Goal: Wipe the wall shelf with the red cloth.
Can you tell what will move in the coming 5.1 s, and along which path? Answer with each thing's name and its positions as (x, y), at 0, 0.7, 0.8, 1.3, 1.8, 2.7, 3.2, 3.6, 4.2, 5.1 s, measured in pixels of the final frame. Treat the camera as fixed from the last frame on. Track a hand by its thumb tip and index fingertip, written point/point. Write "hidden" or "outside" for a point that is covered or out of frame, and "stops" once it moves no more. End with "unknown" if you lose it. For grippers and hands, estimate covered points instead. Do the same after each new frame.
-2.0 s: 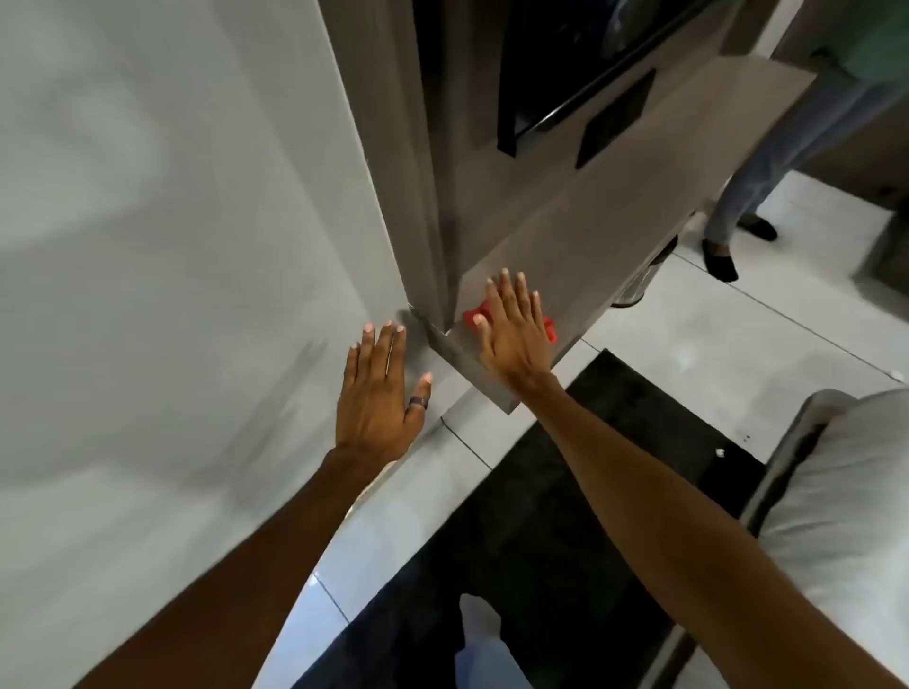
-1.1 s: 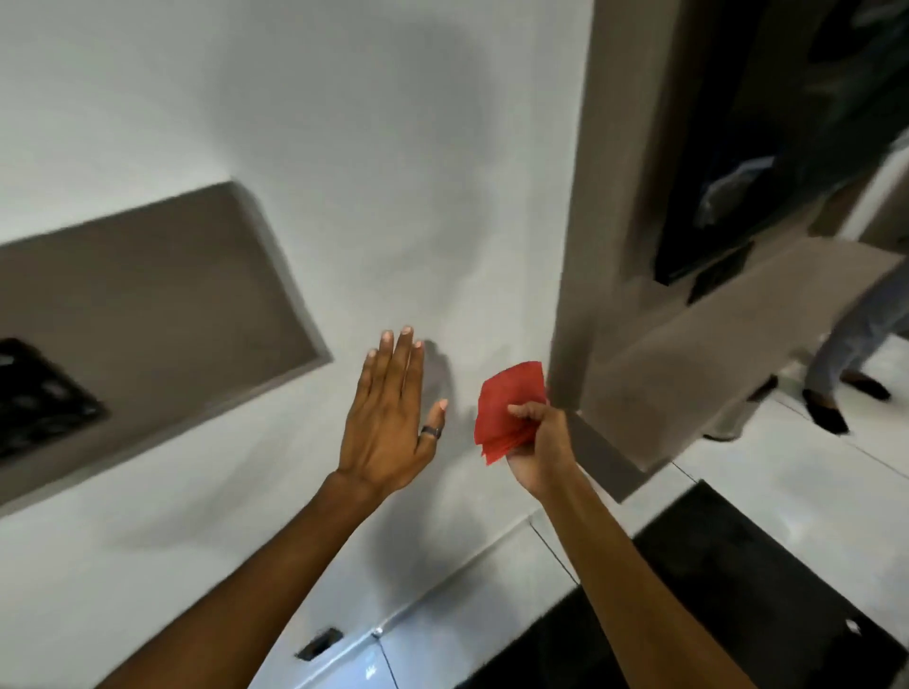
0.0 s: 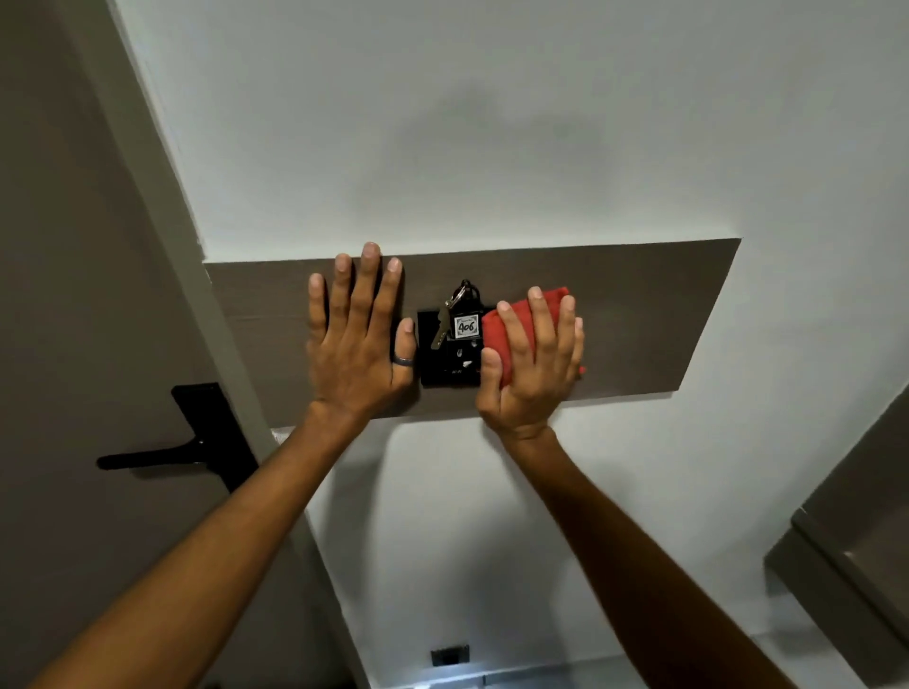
red cloth: (527, 332) (529, 328) (537, 325) (566, 320) (538, 331) (538, 321) (538, 315) (538, 323) (536, 316) (558, 338)
right hand: (498, 338)/(513, 296) (499, 332)/(513, 290) (504, 336)/(512, 289) (530, 320)/(563, 273) (503, 336)/(508, 299) (499, 318)/(500, 283) (502, 316)/(508, 275) (507, 316)/(509, 285) (507, 314)/(510, 279) (522, 337)/(540, 301)

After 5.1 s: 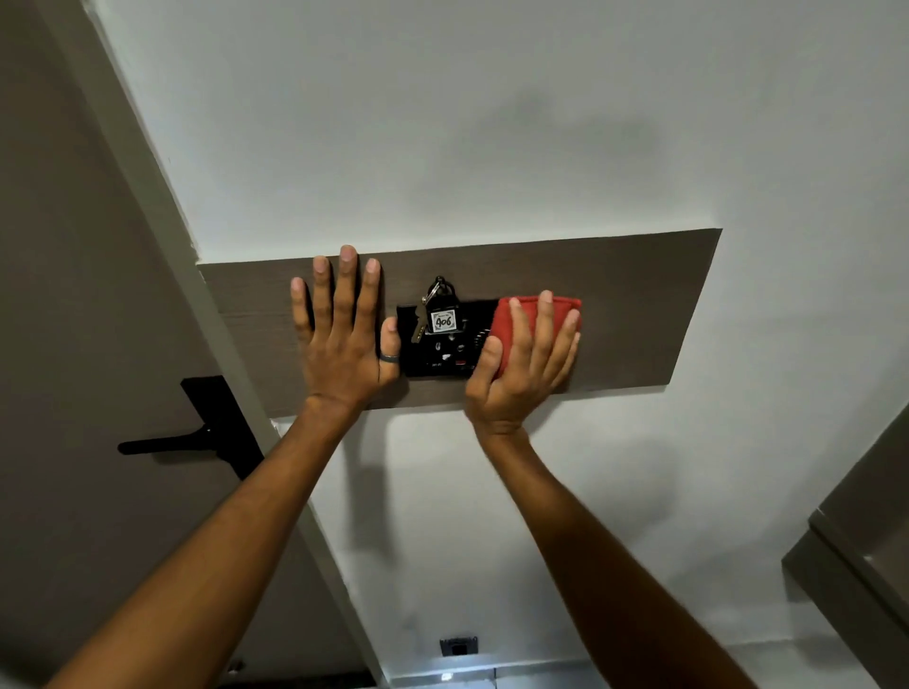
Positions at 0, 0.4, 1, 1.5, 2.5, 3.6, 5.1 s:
red cloth: (534, 332) (515, 326) (520, 312) (513, 311) (443, 343) (501, 321) (648, 393)
left hand: (383, 310)/(358, 258) (383, 310)/(360, 258) (382, 311)/(359, 259) (382, 312)/(359, 259) (378, 317)/(359, 263) (376, 317)/(359, 263) (528, 406)/(523, 348)
right hand: (498, 331)/(517, 296) (477, 340)/(480, 300) (484, 314)/(487, 278) (470, 314)/(475, 279) (415, 339)/(446, 300) (462, 322)/(466, 278) (637, 395)/(661, 365)

